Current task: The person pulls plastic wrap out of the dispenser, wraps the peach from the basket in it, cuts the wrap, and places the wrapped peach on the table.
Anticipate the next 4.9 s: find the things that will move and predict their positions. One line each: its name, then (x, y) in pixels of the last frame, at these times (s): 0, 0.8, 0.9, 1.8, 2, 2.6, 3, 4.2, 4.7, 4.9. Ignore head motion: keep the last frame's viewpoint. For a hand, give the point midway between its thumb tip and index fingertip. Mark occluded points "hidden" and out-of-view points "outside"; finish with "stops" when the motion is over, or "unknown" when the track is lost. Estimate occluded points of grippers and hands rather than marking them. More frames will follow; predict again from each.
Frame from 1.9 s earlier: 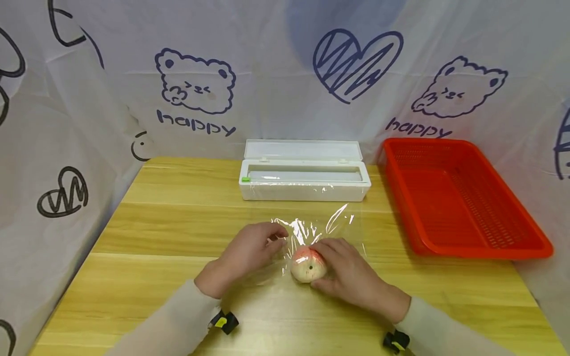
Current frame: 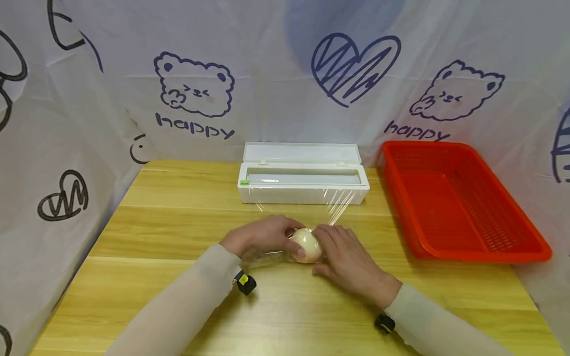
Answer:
pink and yellow peach: (305, 245) (307, 239) (307, 238) (308, 235) (307, 232) (305, 219) (303, 214) (302, 209) stops
clear plastic wrap sheet: (304, 226) (306, 224) (306, 223) (304, 216) (304, 216) (302, 211) (302, 208) (298, 203) (297, 203) (294, 205)
left hand: (303, 240) (281, 240) (276, 239) (306, 234) (306, 228) (305, 218) (304, 214) (296, 207) (294, 204) (286, 201)
right hand: (309, 248) (308, 237) (309, 236) (307, 228) (307, 227) (309, 216) (304, 214) (304, 208) (302, 207) (301, 204)

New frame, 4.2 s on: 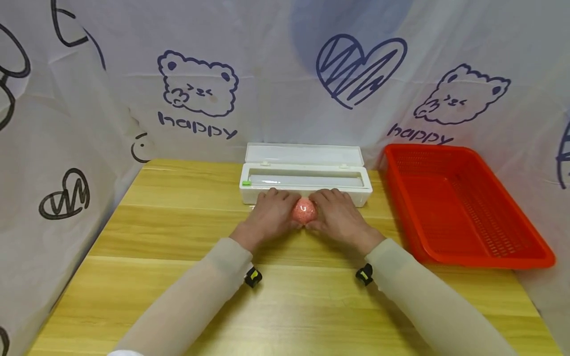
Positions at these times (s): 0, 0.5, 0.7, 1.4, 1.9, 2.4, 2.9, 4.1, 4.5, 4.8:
clear plastic wrap sheet: (304, 206) (303, 205) (299, 207) (275, 206) stops
left hand: (298, 209) (296, 206) (288, 202) (247, 181) stops
right hand: (306, 211) (304, 209) (303, 206) (289, 190) (285, 193) (282, 193) (271, 188) (246, 182) (249, 182) (252, 183)

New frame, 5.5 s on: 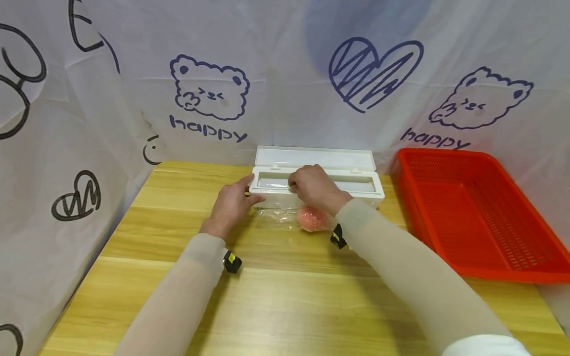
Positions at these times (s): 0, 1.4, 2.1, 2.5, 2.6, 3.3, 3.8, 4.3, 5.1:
pink and yellow peach: (313, 218) (313, 218) (313, 218) (313, 218) (314, 216) (312, 223) (312, 240) (312, 234) (300, 237)
clear plastic wrap sheet: (301, 216) (301, 216) (301, 216) (301, 216) (310, 218) (310, 226) (322, 247) (321, 239) (327, 232)
left hand: (259, 184) (258, 184) (259, 184) (257, 184) (253, 182) (293, 218) (305, 238) (305, 233) (295, 235)
right hand: (289, 189) (366, 192) (371, 191) (323, 208) (316, 216) (310, 220) (306, 235) (310, 226) (356, 211)

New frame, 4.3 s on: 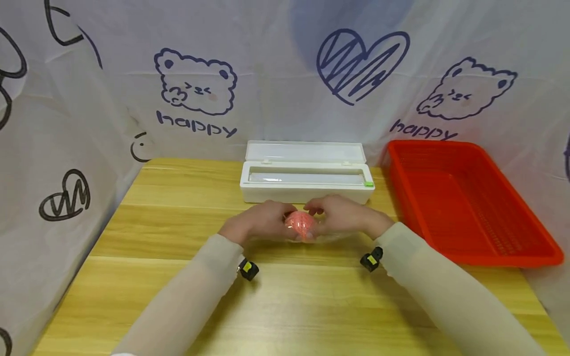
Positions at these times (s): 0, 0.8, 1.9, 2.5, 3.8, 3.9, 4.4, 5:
pink and yellow peach: (301, 226) (290, 232) (290, 232) (293, 236) (296, 231) (297, 232) (304, 236) (312, 230)
right hand: (301, 219) (346, 203) (341, 217) (345, 216) (338, 187) (340, 188) (332, 190) (305, 208)

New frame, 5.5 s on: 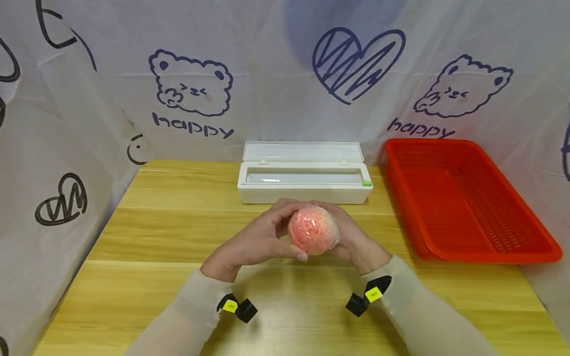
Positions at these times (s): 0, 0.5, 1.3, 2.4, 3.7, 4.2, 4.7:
pink and yellow peach: (313, 229) (306, 208) (305, 215) (302, 208) (290, 206) (295, 209) (295, 224)
clear plastic wrap sheet: (313, 229) (306, 210) (302, 223) (299, 231) (303, 231) (309, 234) (314, 239)
left hand: (309, 230) (303, 210) (305, 214) (302, 206) (287, 204) (290, 207) (296, 216)
right hand: (301, 205) (316, 177) (305, 189) (304, 187) (295, 201) (297, 208) (298, 215)

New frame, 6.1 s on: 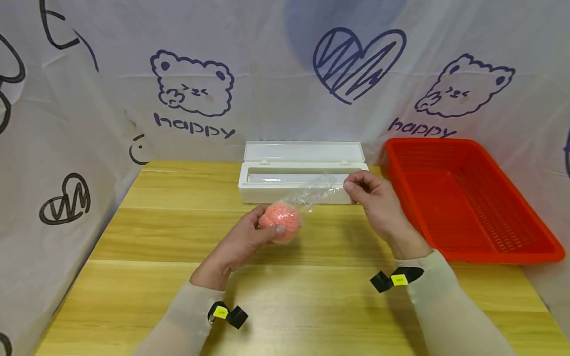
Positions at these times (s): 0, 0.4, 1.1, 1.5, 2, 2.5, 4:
pink and yellow peach: (281, 222) (283, 223) (283, 226) (283, 226) (291, 238) (290, 238) (295, 248)
clear plastic wrap sheet: (305, 201) (304, 201) (307, 206) (303, 206) (310, 216) (307, 213) (310, 225)
left hand: (282, 217) (283, 219) (283, 222) (286, 223) (292, 233) (290, 234) (297, 244)
right hand: (340, 185) (334, 186) (342, 178) (330, 188) (328, 177) (335, 184) (310, 193)

